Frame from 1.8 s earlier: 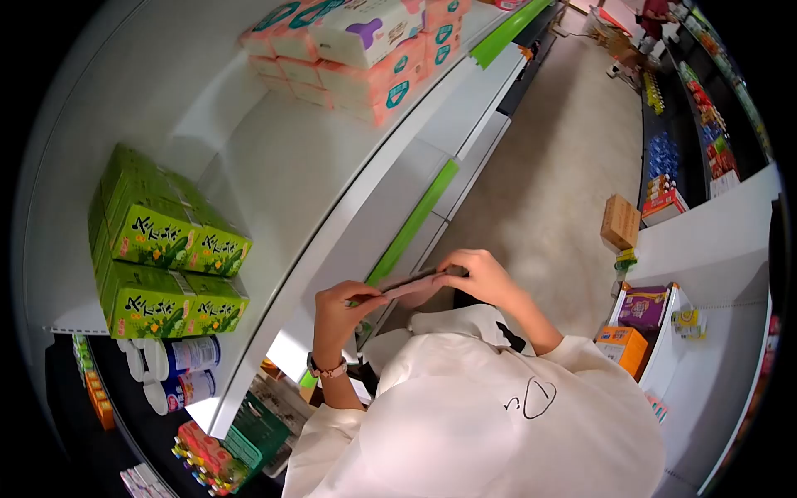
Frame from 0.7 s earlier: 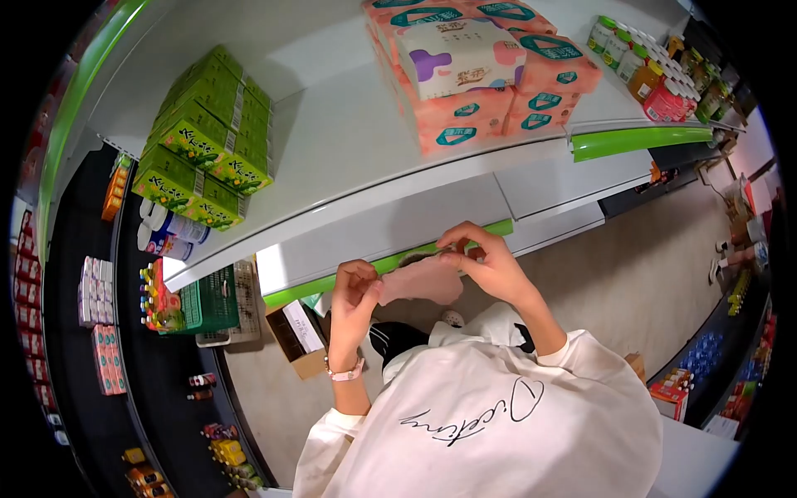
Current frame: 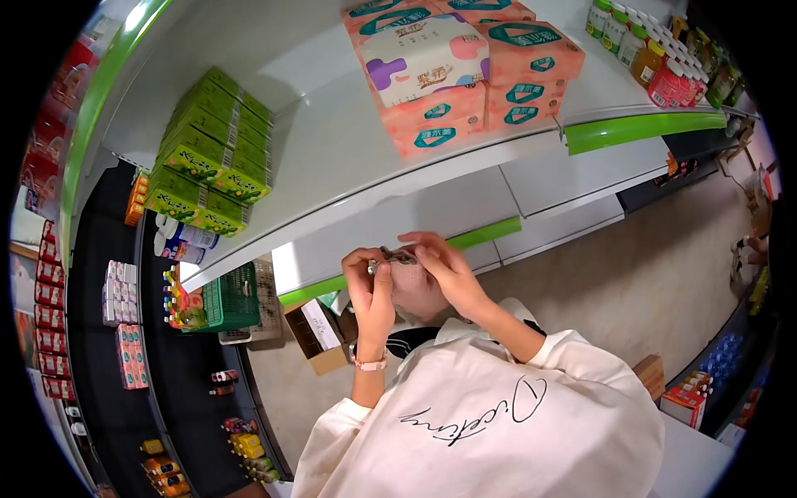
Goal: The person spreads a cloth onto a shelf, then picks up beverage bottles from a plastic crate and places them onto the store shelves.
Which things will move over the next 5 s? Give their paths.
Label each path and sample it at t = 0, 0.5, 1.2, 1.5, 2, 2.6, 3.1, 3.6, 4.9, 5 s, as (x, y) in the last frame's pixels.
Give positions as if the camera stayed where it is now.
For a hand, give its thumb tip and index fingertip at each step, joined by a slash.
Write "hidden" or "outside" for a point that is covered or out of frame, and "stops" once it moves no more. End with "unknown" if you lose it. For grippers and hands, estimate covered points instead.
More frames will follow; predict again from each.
pink cloth: (413, 285) (386, 282) (388, 280) (404, 282) (412, 315) (400, 293) (329, 182) (347, 169) (330, 185) (330, 186)
left hand: (383, 264)/(373, 253) (366, 271)/(344, 261) (391, 284)/(385, 260) (385, 278)/(390, 261) (425, 288)/(427, 282) (391, 255)/(402, 244) (279, 203)/(262, 197) (334, 173)/(328, 154) (324, 220)/(311, 188) (327, 222)/(307, 190)
right hand: (411, 264)/(404, 233) (376, 298)/(366, 250) (387, 302)/(383, 233) (392, 301)/(381, 265) (411, 284)/(407, 276) (400, 298)/(399, 292) (383, 185)/(384, 162) (365, 203)/(352, 192) (369, 218)/(356, 171) (366, 218)/(356, 171)

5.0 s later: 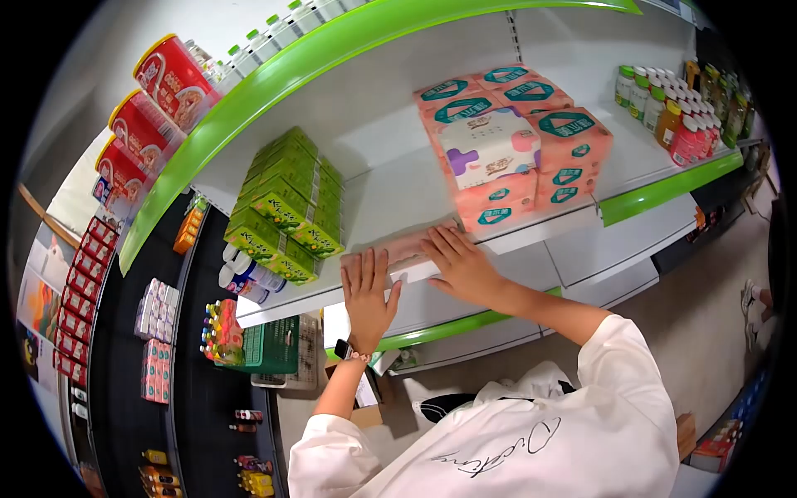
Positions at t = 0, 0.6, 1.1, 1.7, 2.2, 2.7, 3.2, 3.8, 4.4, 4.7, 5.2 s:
pink cloth: (402, 251) (397, 228) (395, 231) (384, 244) (384, 244) hidden hidden hidden hidden hidden hidden
left hand: (398, 283)/(384, 253) (395, 262)/(378, 231) (394, 264)/(377, 235) (406, 476)/(396, 469) outside outside outside (282, 480)/(288, 480) (260, 471)/(263, 471) (254, 453)/(257, 453) (230, 394)/(227, 391)
right hand: (432, 282)/(428, 241) (418, 275)/(419, 221) (414, 273)/(416, 225) outside outside outside outside (156, 465)/(156, 465) (150, 449)/(153, 448) (143, 422)/(147, 415) (161, 355)/(153, 337)

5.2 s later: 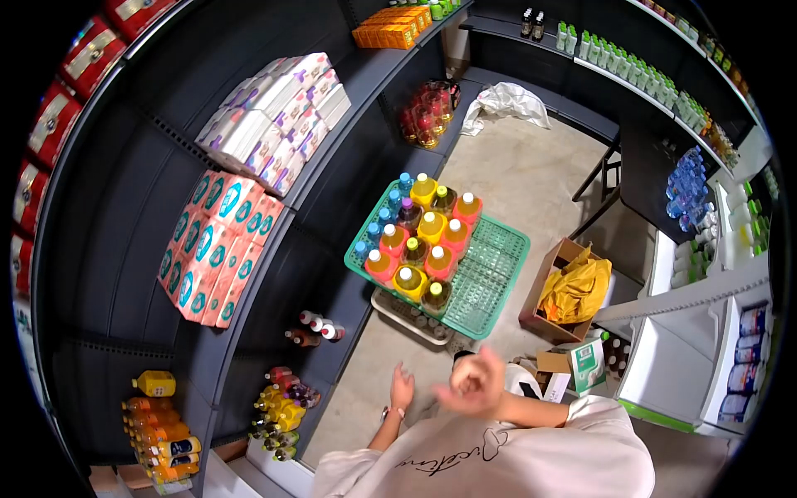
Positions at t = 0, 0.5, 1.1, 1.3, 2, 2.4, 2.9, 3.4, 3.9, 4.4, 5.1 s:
green tea bottle with green cap: (436, 296) (441, 292) (411, 397) (374, 433) (244, 457) (196, 395) (186, 364) (184, 348) (182, 348) (179, 350) (158, 374)
left hand: (412, 376)/(400, 362) (448, 291)/(443, 278) (403, 405)/(401, 400) (360, 454)/(355, 448) (217, 486)/(203, 479) (201, 453)/(187, 439) (190, 407)/(178, 391) (138, 378)/(125, 375) (146, 383)/(143, 379) (145, 387)/(138, 383) (174, 396)/(166, 391)
right hand: (430, 386)/(470, 346) (552, 234)/(528, 222) (424, 394)/(392, 377) (381, 436)/(349, 433) (235, 483)/(219, 455) (191, 418)/(179, 394) (182, 379)/(173, 354) (182, 366)/(178, 338) (182, 366)/(177, 340) (181, 368)/(175, 343) (162, 387)/(154, 364)

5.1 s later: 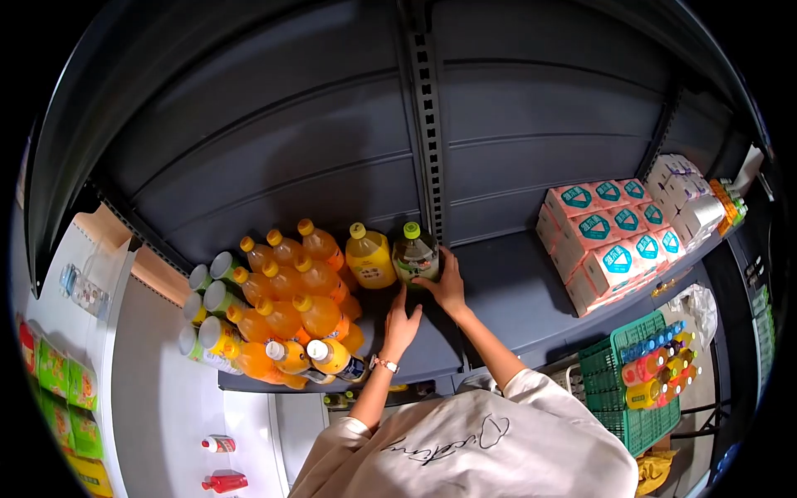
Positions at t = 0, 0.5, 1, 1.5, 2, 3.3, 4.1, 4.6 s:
left hand: (420, 305)/(403, 284) (402, 294)/(392, 283) (405, 293)/(400, 287) (428, 376)/(432, 369) (439, 461)/(443, 460) (490, 423)/(484, 419) (544, 401)/(545, 396) (526, 424)/(531, 411)
right hand: (414, 280)/(441, 247) (414, 270)/(434, 251) (417, 271)/(438, 264) (431, 374)/(431, 362) (431, 467)/(439, 455) (486, 424)/(482, 406) (537, 397)/(534, 382) (528, 410)/(525, 403)

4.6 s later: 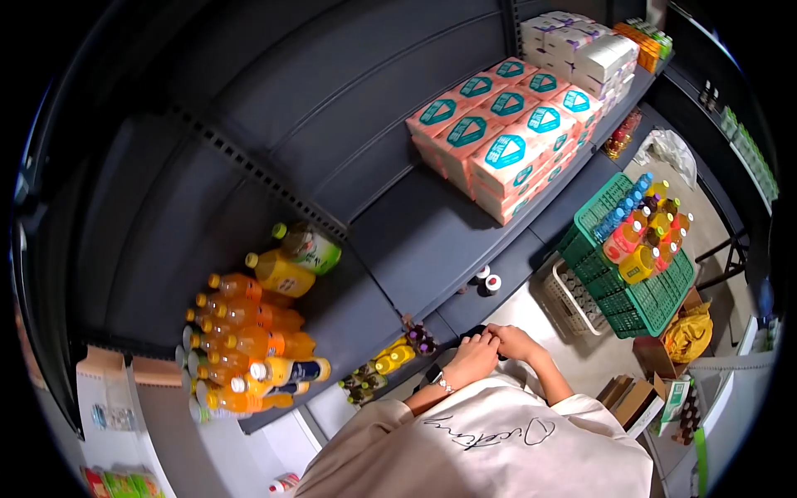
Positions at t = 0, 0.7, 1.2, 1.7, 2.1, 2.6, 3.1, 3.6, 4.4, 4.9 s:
yellow-label bottle with white cap: (639, 264) (639, 264) (639, 264) (639, 264) (639, 264) (639, 264) (639, 264) (639, 264) (628, 285) (569, 373)
left hand: (492, 357)/(492, 342) (467, 442)/(467, 428) (474, 487)/(480, 474) (449, 475)/(449, 464) (412, 478)/(409, 469) (449, 465)/(446, 456) (547, 429)/(551, 413) (664, 271)/(667, 267) (644, 289)/(641, 279) (591, 376)/(578, 374)
right hand: (490, 342)/(486, 335) (467, 424)/(463, 414) (477, 468)/(477, 459) (451, 458)/(443, 447) (415, 466)/(404, 456) (451, 454)/(443, 440) (543, 414)/(537, 401) (663, 272)/(658, 261) (630, 301)/(647, 278) (587, 382)/(572, 356)

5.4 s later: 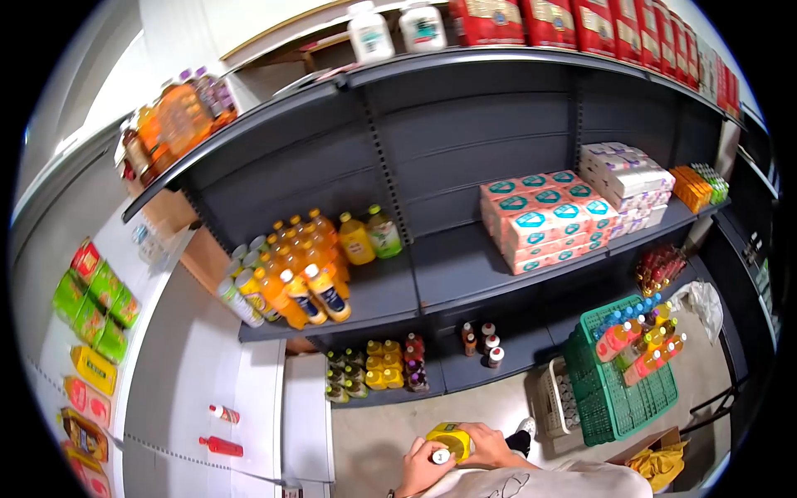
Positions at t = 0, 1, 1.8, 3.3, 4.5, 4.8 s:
yellow-label bottle with white cap: (447, 443) (387, 327) (359, 271) (355, 255) hidden hidden
left hand: (452, 454)/(442, 447) (377, 361)/(369, 344) (369, 296)/(356, 282) (403, 385)/(418, 374) (565, 389)/(573, 381) (609, 267)/(624, 279)
right hand: (456, 458)/(459, 427) (376, 341)/(398, 313) (355, 282)/(372, 254) outside (490, 495)/(489, 495) (566, 464)/(567, 464)

